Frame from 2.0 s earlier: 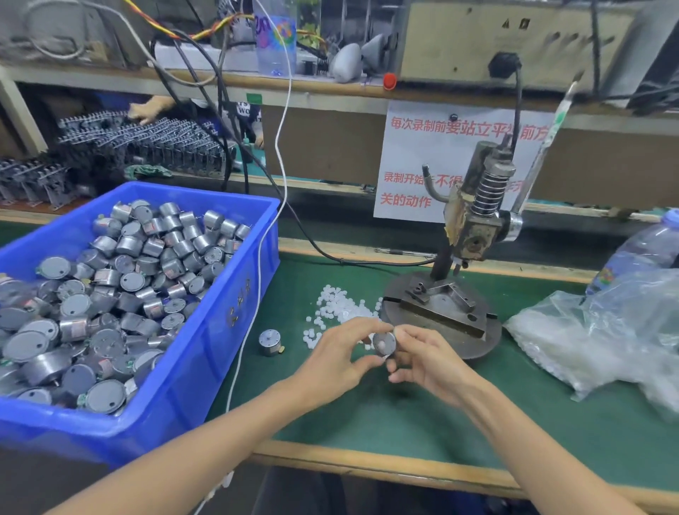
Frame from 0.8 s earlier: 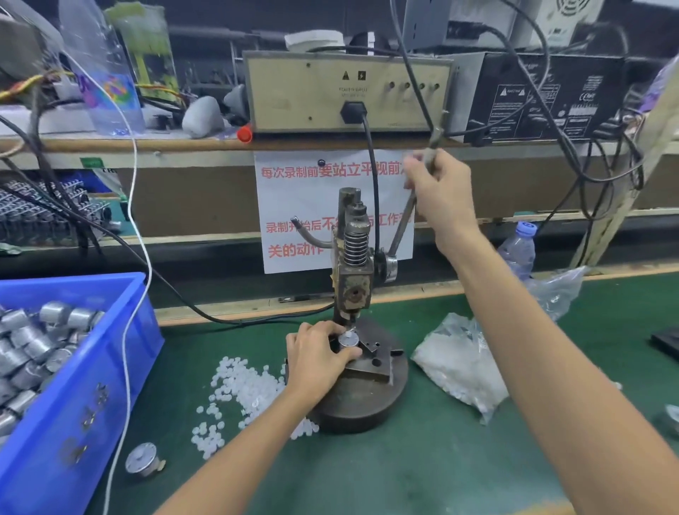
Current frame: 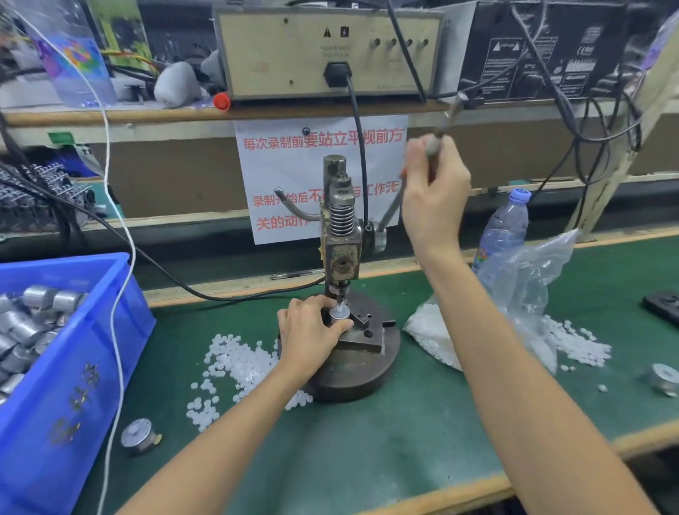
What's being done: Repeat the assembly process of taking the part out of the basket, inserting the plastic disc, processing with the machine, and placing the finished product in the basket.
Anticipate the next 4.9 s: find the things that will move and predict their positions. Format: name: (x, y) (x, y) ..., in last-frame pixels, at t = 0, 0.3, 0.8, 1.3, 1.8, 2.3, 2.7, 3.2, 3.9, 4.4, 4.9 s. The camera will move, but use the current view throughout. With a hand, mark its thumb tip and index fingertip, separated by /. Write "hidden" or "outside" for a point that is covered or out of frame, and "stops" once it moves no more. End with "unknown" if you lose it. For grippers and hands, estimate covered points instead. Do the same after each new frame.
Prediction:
small round metal motor: (339, 312) (342, 326) (450, 395) outside outside hidden hidden hidden hidden hidden hidden
metal hand press lever: (421, 161) (387, 162) stops
left hand: (350, 312)/(334, 296) (354, 329)/(340, 313) (466, 419)/(455, 387) outside outside (605, 472)/(625, 459) (324, 299)/(340, 285) outside outside outside (181, 305)/(175, 293)
right hand: (414, 142)/(410, 159) (406, 222)/(400, 202) (454, 389)/(448, 400) outside outside (617, 494)/(614, 499) (409, 334)/(404, 328) (51, 328)/(43, 318) outside (46, 337)/(30, 331) (174, 334)/(170, 315)

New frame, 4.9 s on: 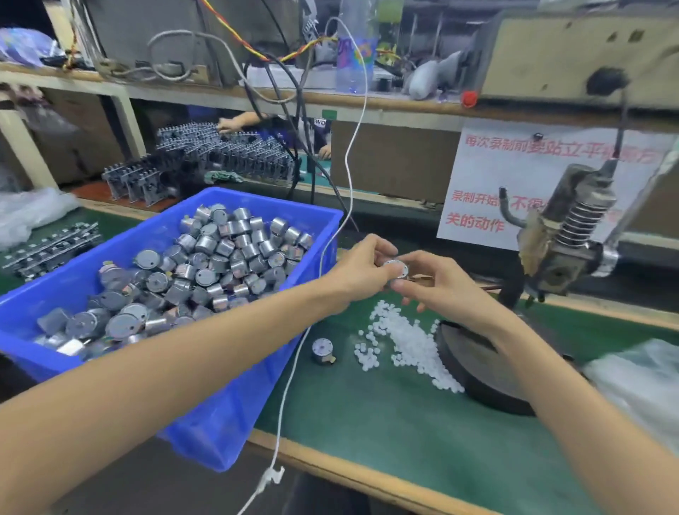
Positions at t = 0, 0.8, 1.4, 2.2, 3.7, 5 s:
small round metal motor: (396, 270) (465, 359) (438, 378) (433, 381) (515, 334) (517, 326)
metal hand press lever: (649, 181) (649, 181) (649, 181) (649, 181) (649, 181) outside
left hand: (400, 263)/(396, 252) (393, 360)/(400, 363) (412, 375)/(422, 377) (422, 388)/(424, 380) (521, 345)/(509, 327) (528, 330)/(510, 313)
right hand: (390, 284)/(388, 268) (451, 367)/(447, 350) (433, 386)/(428, 364) (431, 388)/(417, 366) (538, 330)/(525, 333) outside

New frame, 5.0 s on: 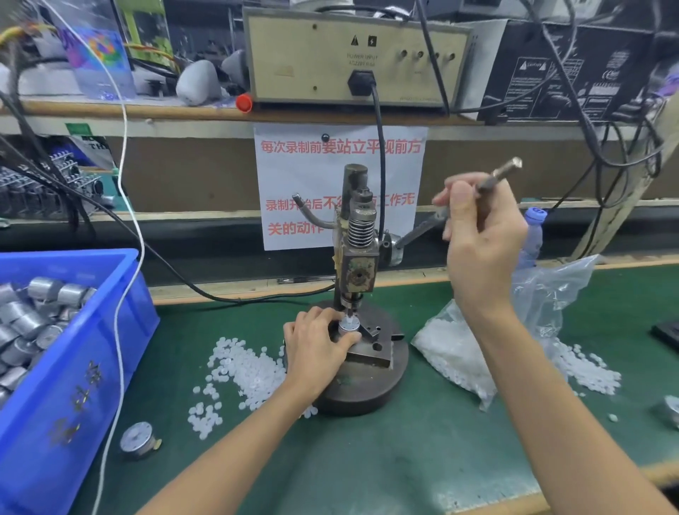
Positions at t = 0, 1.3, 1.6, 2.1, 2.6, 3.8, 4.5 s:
small round metal motor: (349, 325) outside outside hidden hidden hidden hidden
metal hand press lever: (451, 209) (407, 180) stops
left hand: (358, 326)/(342, 313) outside outside outside (442, 459)/(450, 402) outside (20, 368)/(45, 328)
right hand: (455, 185)/(447, 180) outside outside outside (552, 436)/(527, 429) (77, 365)/(84, 338) (139, 362)/(128, 347)

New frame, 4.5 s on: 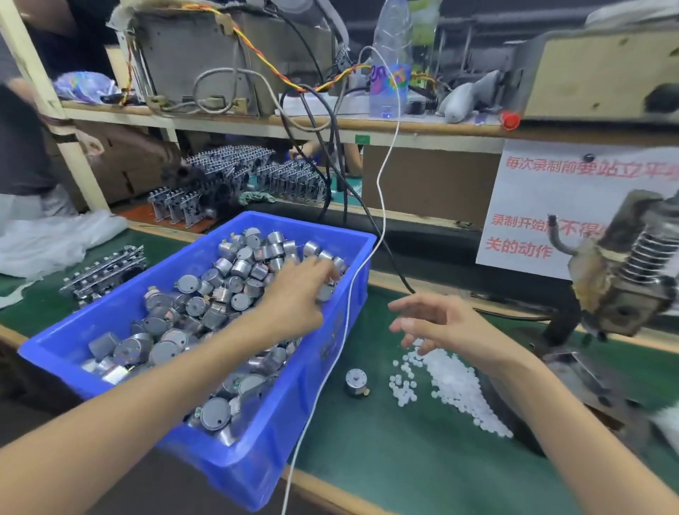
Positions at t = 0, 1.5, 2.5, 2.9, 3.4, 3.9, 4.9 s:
small round metal motor: (325, 291) (485, 429) (465, 433) (455, 432) (454, 427) (544, 395) (570, 362)
left hand: (320, 298)/(336, 277) (457, 431)/(452, 431) (454, 433)/(451, 430) (449, 432)/(448, 428) (443, 426)/(452, 421) (555, 416)/(552, 376) (589, 369)/(564, 348)
right hand: (397, 322)/(388, 308) (488, 436)/(481, 411) (466, 435)/(461, 418) (461, 441)/(452, 416) (458, 446)/(447, 417) (559, 364)/(547, 387) outside

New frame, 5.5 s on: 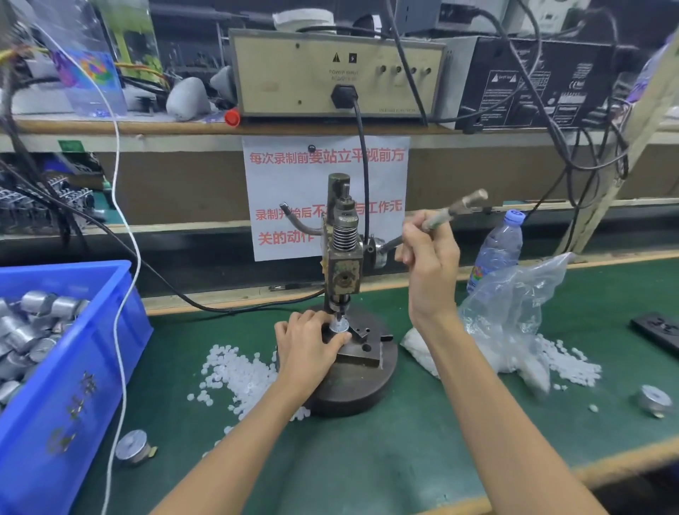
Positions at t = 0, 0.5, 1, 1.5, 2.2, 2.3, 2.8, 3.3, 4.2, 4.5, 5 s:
small round metal motor: (338, 326) (339, 327) (392, 386) outside outside hidden hidden hidden hidden hidden hidden
metal hand press lever: (430, 223) (396, 178) stops
left hand: (348, 326)/(332, 315) (349, 331)/(331, 317) (400, 396)/(388, 372) outside outside outside (474, 456)/(482, 473) (277, 374)/(278, 382) outside outside outside
right hand: (405, 223)/(408, 225) (392, 311)/(384, 301) (391, 377)/(384, 381) outside outside outside (573, 450)/(586, 469) (347, 350)/(351, 354) (25, 371)/(5, 367) outside (26, 379)/(2, 379)

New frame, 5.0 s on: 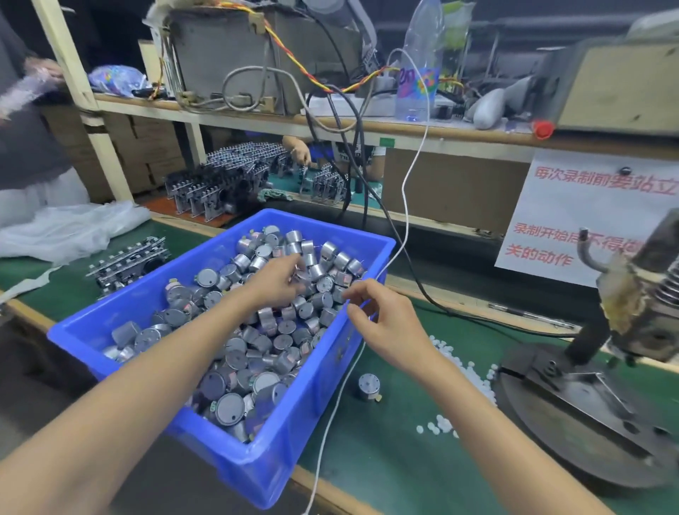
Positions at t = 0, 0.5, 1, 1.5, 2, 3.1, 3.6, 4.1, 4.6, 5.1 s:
small round metal motor: (300, 277) (454, 331) (482, 433) (487, 442) (477, 438) (524, 430) (595, 393) (593, 384) stops
small white plastic disc: hidden hidden hidden (468, 449) (454, 433) hidden hidden hidden hidden hidden
left hand: (303, 287)/(303, 271) (419, 345)/(432, 319) (423, 427)/(422, 428) (468, 439)/(465, 439) (454, 430)/(455, 425) (539, 448)/(530, 423) (608, 398)/(594, 384) (607, 393)/(587, 368) (610, 390)/(587, 364) (604, 384)/(583, 360)
right hand: (349, 304)/(341, 298) (437, 332)/(441, 320) (482, 435)/(481, 421) (486, 444)/(488, 432) (478, 441)/(477, 435) (538, 429)/(523, 417) (624, 434)/(618, 416) outside outside outside

